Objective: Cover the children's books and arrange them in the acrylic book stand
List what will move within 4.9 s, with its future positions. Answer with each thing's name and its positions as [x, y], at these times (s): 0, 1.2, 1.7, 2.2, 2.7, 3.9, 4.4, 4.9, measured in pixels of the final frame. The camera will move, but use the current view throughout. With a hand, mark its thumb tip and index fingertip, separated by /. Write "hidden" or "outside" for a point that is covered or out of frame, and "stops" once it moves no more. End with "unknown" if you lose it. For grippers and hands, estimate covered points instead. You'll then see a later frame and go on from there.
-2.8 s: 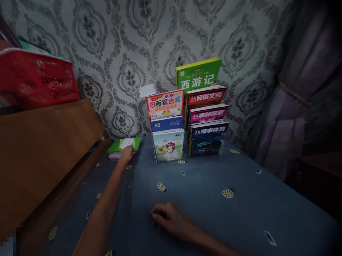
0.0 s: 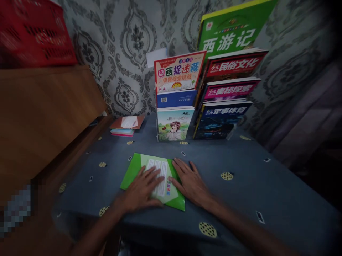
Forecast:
green picture puzzle book: [155, 181] [165, 172] [167, 180] [169, 182] [167, 174] stops
left hand: [160, 201]/[163, 176] [142, 149]/[148, 156] [141, 159]/[140, 158] [148, 157]/[152, 157] [146, 157]/[152, 153] [163, 162]/[166, 156] stops
right hand: [169, 177]/[169, 162] [182, 187]/[173, 183] [176, 178]/[178, 176] [154, 169]/[151, 164] [168, 158]/[171, 147] [170, 154]/[171, 146] [173, 170]/[176, 155] [184, 184]/[178, 172]

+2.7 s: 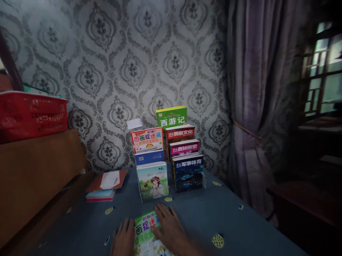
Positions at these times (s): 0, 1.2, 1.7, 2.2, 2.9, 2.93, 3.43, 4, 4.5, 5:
green picture puzzle book: [151, 239] [151, 239] [151, 239] [151, 239] [151, 239] [151, 239] [151, 239] [151, 239] [151, 239] outside
left hand: [126, 231]/[134, 222] [148, 235]/[152, 223] [149, 236]/[152, 222] [149, 236]/[153, 223] [138, 247]/[140, 230] [141, 252]/[143, 234] outside/[153, 254] outside/[139, 250] [132, 241]/[132, 224] unknown
right hand: [152, 227]/[154, 208] [154, 220]/[155, 207] [160, 247]/[161, 220] outside/[167, 250] outside/[168, 249] outside/[168, 249] outside/[159, 248] [147, 242]/[144, 221] [151, 237]/[149, 220] [150, 226]/[157, 202]

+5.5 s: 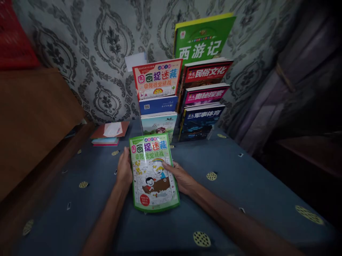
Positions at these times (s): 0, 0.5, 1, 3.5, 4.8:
green picture puzzle book: [153, 171] [156, 167] [160, 165] outside [164, 74]
left hand: [128, 146]/[134, 148] [137, 156]/[138, 153] [148, 170]/[145, 158] [147, 42]/[131, 44] [149, 90]/[145, 87]
right hand: [161, 163]/[154, 162] [168, 159]/[160, 158] [171, 158]/[162, 157] [197, 35]/[189, 39] [182, 78]/[178, 78]

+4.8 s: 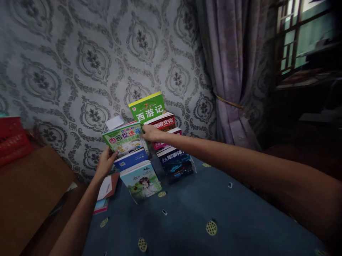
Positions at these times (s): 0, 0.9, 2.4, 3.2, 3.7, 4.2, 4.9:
green picture puzzle book: [126, 140] [128, 140] [128, 142] [130, 141] [130, 141] [130, 142] [123, 148]
left hand: [120, 151]/[118, 148] [115, 149]/[115, 148] [114, 150]/[116, 149] [112, 160]/[114, 151] [115, 158]/[116, 154] [116, 158]/[118, 154] [117, 172]/[117, 162]

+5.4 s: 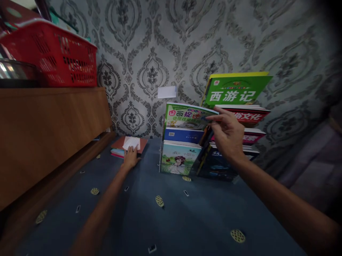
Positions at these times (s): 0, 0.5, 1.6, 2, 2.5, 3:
reddish-brown picture puzzle book: [130, 144] [131, 147] [140, 200] [144, 204] [139, 201] [140, 200]
left hand: [139, 157]/[137, 147] [137, 158]/[138, 151] [164, 233]/[159, 216] [136, 184]/[136, 177] [129, 180]/[128, 174] [129, 180]/[128, 174]
right hand: [213, 122]/[205, 120] [192, 153]/[184, 155] [155, 192]/[149, 187] [155, 193]/[148, 185] [132, 199]/[132, 185] [152, 200]/[158, 182]

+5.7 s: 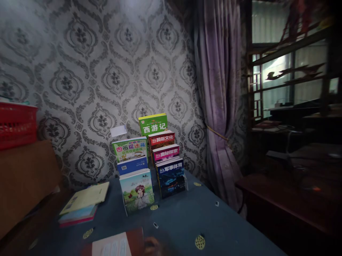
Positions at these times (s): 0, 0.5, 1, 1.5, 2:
reddish-brown picture puzzle book: [112, 247] outside outside outside outside
right hand: [141, 252]/[131, 254] outside [134, 251]/outside outside outside

